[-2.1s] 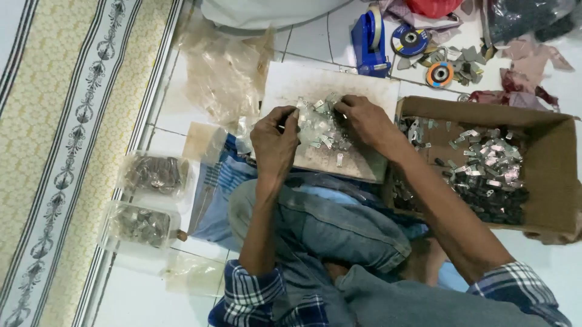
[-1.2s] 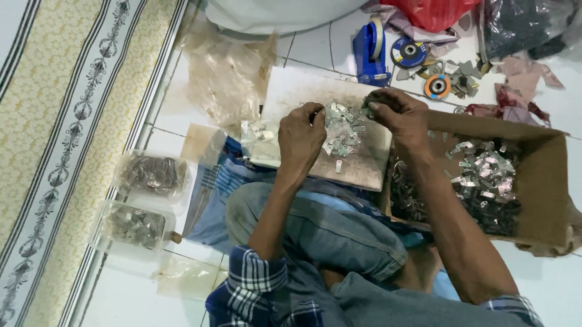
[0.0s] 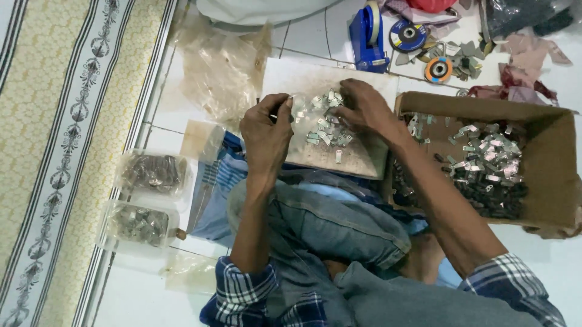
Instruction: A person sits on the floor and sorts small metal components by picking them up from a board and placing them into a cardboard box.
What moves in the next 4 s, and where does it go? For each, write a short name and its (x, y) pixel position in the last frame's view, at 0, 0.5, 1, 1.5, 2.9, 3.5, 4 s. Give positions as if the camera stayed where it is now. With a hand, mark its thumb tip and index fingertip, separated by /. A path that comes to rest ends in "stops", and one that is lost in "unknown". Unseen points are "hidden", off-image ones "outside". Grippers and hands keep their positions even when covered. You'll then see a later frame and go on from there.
small clear plastic bag: (303, 114) (302, 111) (313, 113) (260, 131) (293, 113) (300, 114) (304, 116)
pile of small silver metal clips: (329, 123) (323, 125) (326, 127) (334, 132) (333, 125) (318, 126) (320, 122)
left hand: (286, 102)/(293, 99) (285, 97)/(292, 94) (297, 102)/(303, 101) (310, 109)/(315, 105) (276, 98)/(284, 94) (279, 105)/(287, 103) (284, 107)/(290, 104)
right hand: (335, 108)/(341, 82) (344, 121)/(338, 112) (344, 109)/(342, 106) (357, 114)/(355, 104) (361, 124)/(371, 104) (329, 122)/(327, 102) (337, 119)/(338, 117)

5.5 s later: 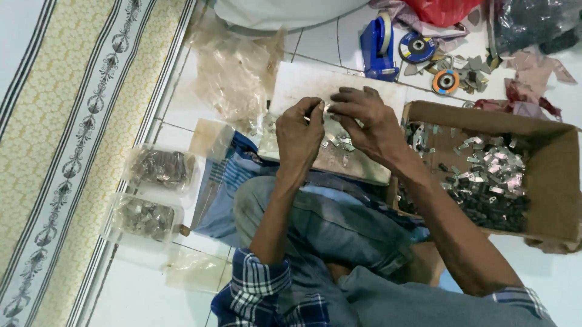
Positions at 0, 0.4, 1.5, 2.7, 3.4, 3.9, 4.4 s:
small clear plastic bag: (272, 130) (299, 122) (316, 121) (270, 129) (317, 113) (293, 117) (309, 118)
pile of small silver metal clips: (339, 141) (336, 129) (336, 129) (341, 139) (341, 139) (360, 127) (337, 141)
left hand: (319, 105)/(325, 104) (284, 108)/(291, 104) (299, 111)/(304, 109) (317, 111)/(322, 108) (304, 104)/(311, 101) (271, 106)/(277, 104) (291, 105)/(298, 105)
right hand: (333, 115)/(329, 110) (341, 150)/(368, 118) (349, 142)/(348, 115) (343, 109)/(349, 98) (341, 105)/(333, 96) (304, 124)/(299, 99) (342, 129)/(334, 119)

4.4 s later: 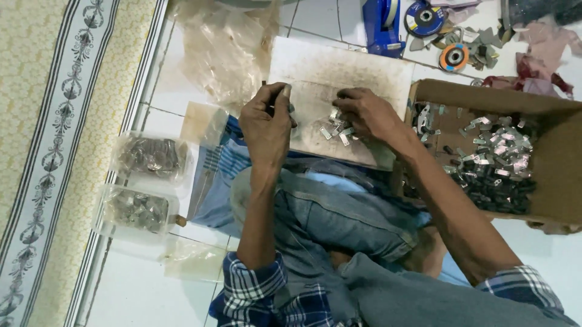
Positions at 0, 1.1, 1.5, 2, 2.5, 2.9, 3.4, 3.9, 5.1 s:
small clear plastic bag: (306, 104) (254, 113) (253, 116) (259, 115) (323, 101) (317, 106) (320, 112) (322, 114) (266, 117)
pile of small silver metal clips: (337, 127) (326, 136) (326, 136) (326, 136) (334, 120) (328, 119) (330, 124) (342, 128) (342, 128)
left hand: (286, 91)/(294, 89) (305, 88)/(312, 86) (304, 90)/(312, 88) (312, 88)/(319, 88) (308, 89)/(314, 87) (300, 95)/(306, 93) (302, 98)/(311, 97) (307, 96)/(313, 93) (314, 90)/(322, 87)
right hand: (343, 112)/(334, 101) (350, 69)/(359, 51) (321, 96)/(324, 84) (329, 95)/(327, 90) (331, 131)/(357, 100) (345, 124)/(340, 105) (343, 127)/(342, 114) (357, 106)/(360, 89) (342, 94)/(333, 85)

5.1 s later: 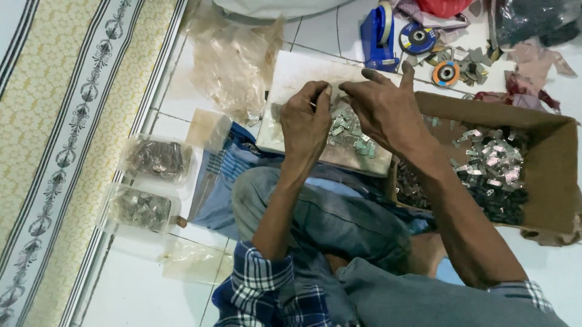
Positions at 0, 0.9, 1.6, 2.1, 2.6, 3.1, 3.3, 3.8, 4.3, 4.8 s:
small clear plastic bag: (280, 114) (322, 108) (334, 112) (336, 108) (330, 111) (327, 106) (322, 100) (313, 101) (318, 107) (330, 106)
pile of small silver metal clips: (348, 131) (333, 120) (338, 126) (346, 130) (346, 130) (346, 130) (346, 128) (323, 115) (333, 119) (338, 122)
left hand: (327, 90)/(334, 88) (302, 92)/(309, 90) (320, 96)/(325, 96) (323, 92)/(330, 93) (321, 94)/(330, 94) (312, 88)/(321, 87) (305, 78)/(313, 76) (298, 81)/(305, 80) (304, 90)/(310, 89) (313, 93)/(319, 92)
right hand: (351, 97)/(343, 88) (328, 130)/(340, 102) (354, 134)/(343, 118) (371, 77)/(380, 63) (335, 100)/(336, 94) (365, 103)/(372, 73) (340, 149)/(371, 120) (324, 131)/(318, 113) (343, 138)/(336, 112) (344, 136)/(343, 113)

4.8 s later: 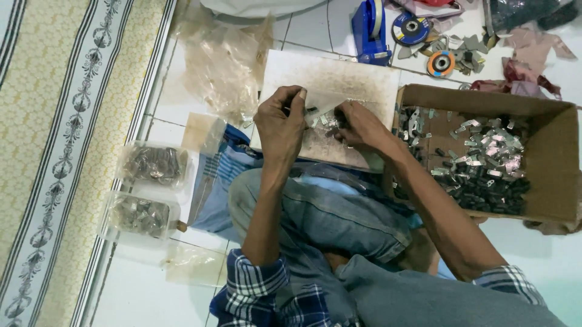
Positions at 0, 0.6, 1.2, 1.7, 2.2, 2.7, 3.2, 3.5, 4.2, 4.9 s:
small clear plastic bag: (320, 107) (322, 110) (279, 112) (277, 113) (275, 115) (308, 109) (307, 109) (310, 109) (319, 112) (311, 109)
pile of small silver metal clips: (329, 123) (333, 134) (333, 134) (333, 134) (333, 134) (331, 123) (336, 133) (339, 135) (343, 128) (343, 128)
left hand: (302, 94)/(308, 94) (307, 93)/(314, 91) (321, 94)/(329, 94) (316, 94)/(324, 95) (312, 93)/(319, 91) (288, 93)/(295, 93) (288, 96)/(295, 96) (293, 98)/(298, 96) (303, 98)/(308, 96) (293, 95)/(302, 93)
right hand: (341, 134)/(338, 111) (352, 116)/(353, 105) (335, 109)/(329, 98) (342, 81)/(341, 82) (325, 105)/(320, 95) (322, 142)/(346, 110) (340, 145)/(325, 127) (346, 139)/(335, 131) (362, 110)/(358, 102) (357, 123)/(361, 109)

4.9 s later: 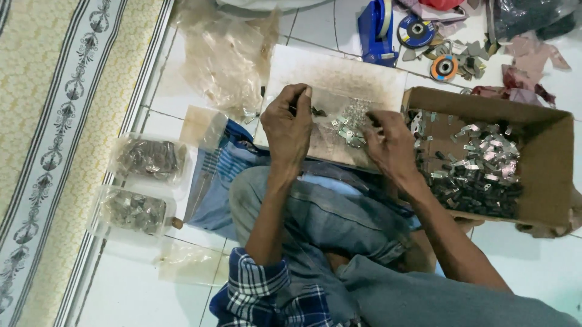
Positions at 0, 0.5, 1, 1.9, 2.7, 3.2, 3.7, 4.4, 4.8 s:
pile of small silver metal clips: (350, 127) (346, 129) (347, 125) (345, 122) (340, 120) (338, 123) (339, 124) (347, 130) (338, 127)
right hand: (364, 125)/(368, 111) (353, 143)/(359, 129) (357, 125)/(362, 114) (359, 147)/(363, 127) (346, 134)/(346, 125) (342, 132)/(344, 121) (346, 137)/(347, 128) (340, 118)/(337, 102) (338, 130)/(343, 113)

